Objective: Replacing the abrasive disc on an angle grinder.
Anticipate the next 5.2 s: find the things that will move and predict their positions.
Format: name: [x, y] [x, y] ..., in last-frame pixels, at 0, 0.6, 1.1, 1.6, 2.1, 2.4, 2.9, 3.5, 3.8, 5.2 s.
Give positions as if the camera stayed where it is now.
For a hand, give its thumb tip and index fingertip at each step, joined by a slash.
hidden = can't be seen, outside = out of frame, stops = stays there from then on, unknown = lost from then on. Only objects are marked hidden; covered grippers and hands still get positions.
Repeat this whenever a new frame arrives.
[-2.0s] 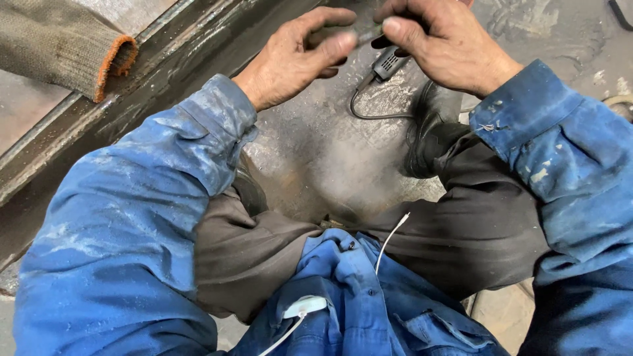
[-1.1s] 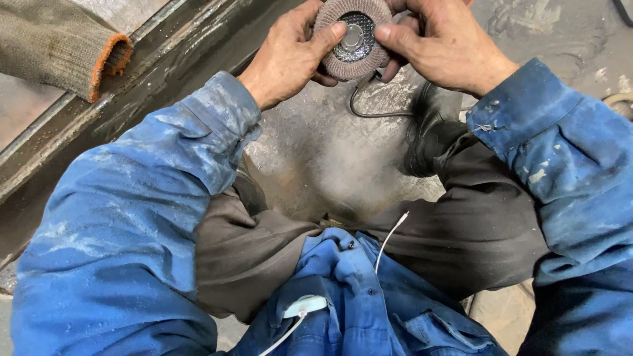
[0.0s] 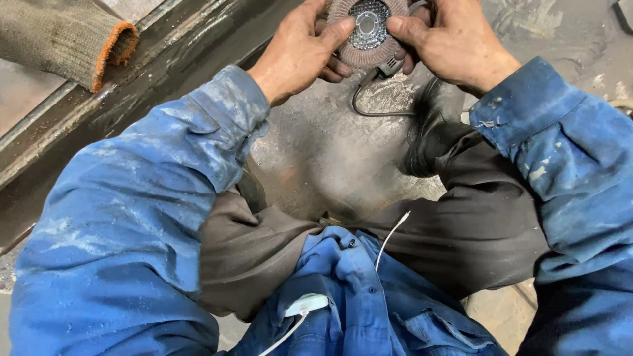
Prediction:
flap disc with green backing: [367, 25] [368, 22] [358, 25] [354, 30] [353, 28] [362, 17] [375, 19] [369, 13] [371, 15] [367, 18]
left hand: [349, 24]/outside [346, 26]/[348, 15] [349, 12]/outside [351, 15]/[339, 2] [332, 0]/[325, 10] outside/[341, 5] [348, 10]/[355, 3] [346, 10]/outside [347, 10]/outside [356, 20]/outside
right hand: [393, 22]/[390, 7] [400, 22]/[403, 16] [383, 35]/[396, 32] [372, 43]/[390, 38] [375, 37]/[386, 31] [387, 27]/[390, 14] [384, 21]/outside outside/[381, 0] [388, 8]/[380, 2] [383, 14]/[375, 3]

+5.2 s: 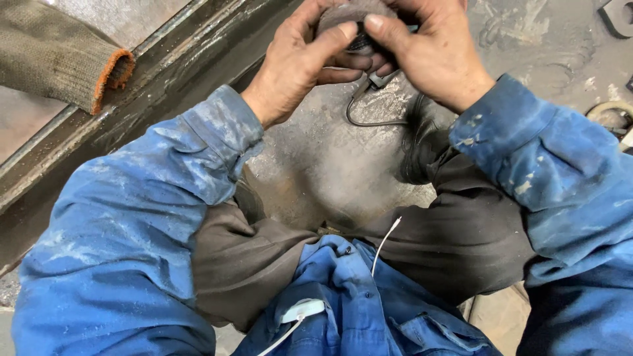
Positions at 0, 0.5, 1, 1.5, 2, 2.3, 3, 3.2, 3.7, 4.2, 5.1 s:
flap disc with green backing: [356, 27] [357, 18] [360, 6] [305, 46] [310, 72] [307, 69] [309, 81] [311, 80] [314, 83] [315, 84] [313, 58]
left hand: [345, 29]/[351, 0] [336, 16]/outside outside [292, 15]/[308, 2] [340, 30]/[349, 20] [340, 34]/[348, 27] [339, 41]/[342, 34] [341, 40]/[344, 33] [344, 43]/[345, 36] [344, 43]/[346, 35] [308, 6]/[307, 10]
right hand: [372, 22]/[363, 11] [382, 6]/[373, 10] [395, 6]/[390, 6] [345, 99]/[336, 64] [336, 129]/[362, 108] [340, 129]/[362, 107] [360, 106]/[366, 89] [363, 101]/[367, 81] [368, 107]/[372, 79] [359, 107]/[351, 87] [339, 124]/[346, 114]

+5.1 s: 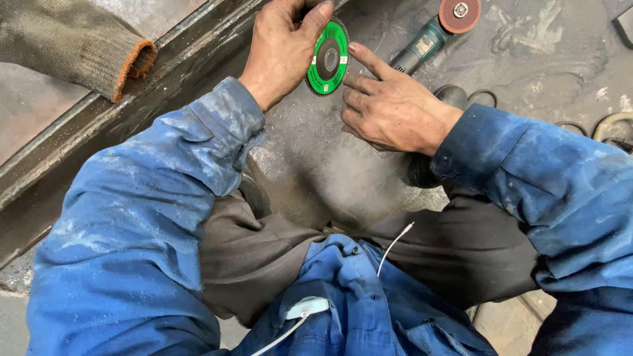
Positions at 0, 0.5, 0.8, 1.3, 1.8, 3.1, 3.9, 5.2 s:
flap disc with green backing: [329, 57] [335, 42] [356, 38] [387, 54] [393, 50] [389, 54] [388, 58] [383, 55]
left hand: [326, 7]/[325, 10] [308, 6]/[316, 9] [325, 32]/[336, 29] [365, 58]/[367, 58] [368, 62]/[371, 53] [370, 55]/[376, 50] [374, 46]/[374, 57] [361, 41]/[361, 58]
right hand: [352, 124]/[360, 114] [350, 103]/[353, 81] [373, 49]/[378, 21] [387, 41]/[392, 28] [392, 52]/[393, 25] [388, 48]/[377, 21] [386, 52]/[384, 6] [372, 53]/[394, 8]

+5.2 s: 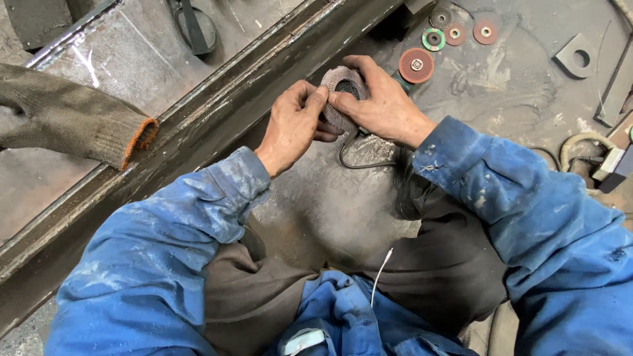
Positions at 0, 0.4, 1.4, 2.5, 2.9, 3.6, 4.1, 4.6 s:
flap disc with green backing: [344, 97] [338, 95] [334, 102] [336, 118] [336, 118] [323, 111] [325, 102] [317, 101]
left hand: [323, 88]/[326, 101] [317, 80]/[313, 98] [318, 82]/[313, 98] [329, 103]/[317, 114] [330, 107]/[322, 119] [312, 90]/[313, 102] [310, 87]/[312, 94] [300, 84]/[301, 91]
right hand: [334, 97]/[349, 58] [332, 113]/[345, 55] [330, 114]/[339, 70] [333, 124]/[341, 90] [331, 138]/[341, 94] [335, 89]/[330, 96] [323, 96]/[328, 81] [334, 80]/[320, 76]

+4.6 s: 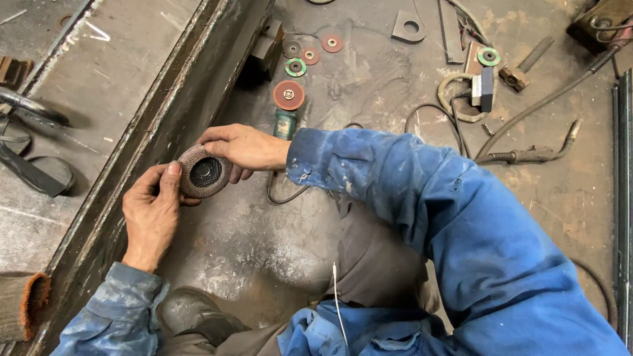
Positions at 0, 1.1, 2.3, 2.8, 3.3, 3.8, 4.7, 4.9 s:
flap disc with green backing: [204, 171] [190, 156] [197, 172] [183, 166] [177, 165] [173, 157] [199, 170] [196, 171]
left hand: [176, 167]/[186, 169] [161, 168]/[175, 168] [180, 180]/[172, 164] [159, 170]/[157, 147] [144, 166]/[149, 138] [150, 167]/[160, 153] [168, 176]/[188, 158] [158, 177]/[181, 155]
right hand: [207, 148]/[198, 147] [199, 142]/[200, 133] [201, 174]/[203, 165] [191, 162]/[182, 157] [187, 159]/[177, 156] [187, 157]/[179, 150] [190, 152]/[184, 147] [189, 150]/[184, 145]

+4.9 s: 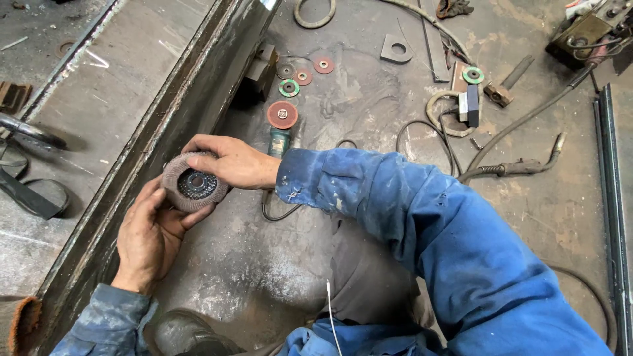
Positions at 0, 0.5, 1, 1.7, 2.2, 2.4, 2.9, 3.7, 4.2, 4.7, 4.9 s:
flap disc with green backing: [195, 182] [199, 195] [192, 179] [194, 188] [194, 196] [196, 197] [190, 191] [197, 192] [187, 178] [193, 182] [187, 182]
left hand: [157, 189]/[180, 167] [180, 192]/[192, 178] [167, 187]/[174, 172] [166, 188]/[181, 168] [176, 190]/[187, 183] [178, 192]/[190, 182] [167, 190]/[183, 178] [175, 188]/[184, 178] [151, 182]/[167, 164] [145, 188]/[168, 169] [159, 186]/[174, 172]
right hand: [188, 162]/[183, 157] [198, 184]/[191, 173] [195, 167]/[192, 161] [195, 177]/[195, 172] [198, 192]/[205, 183] [198, 191]/[204, 184] [196, 185]/[204, 179] [201, 185]/[207, 181] [195, 171]/[198, 170] [199, 173]/[206, 171] [195, 173]/[200, 172]

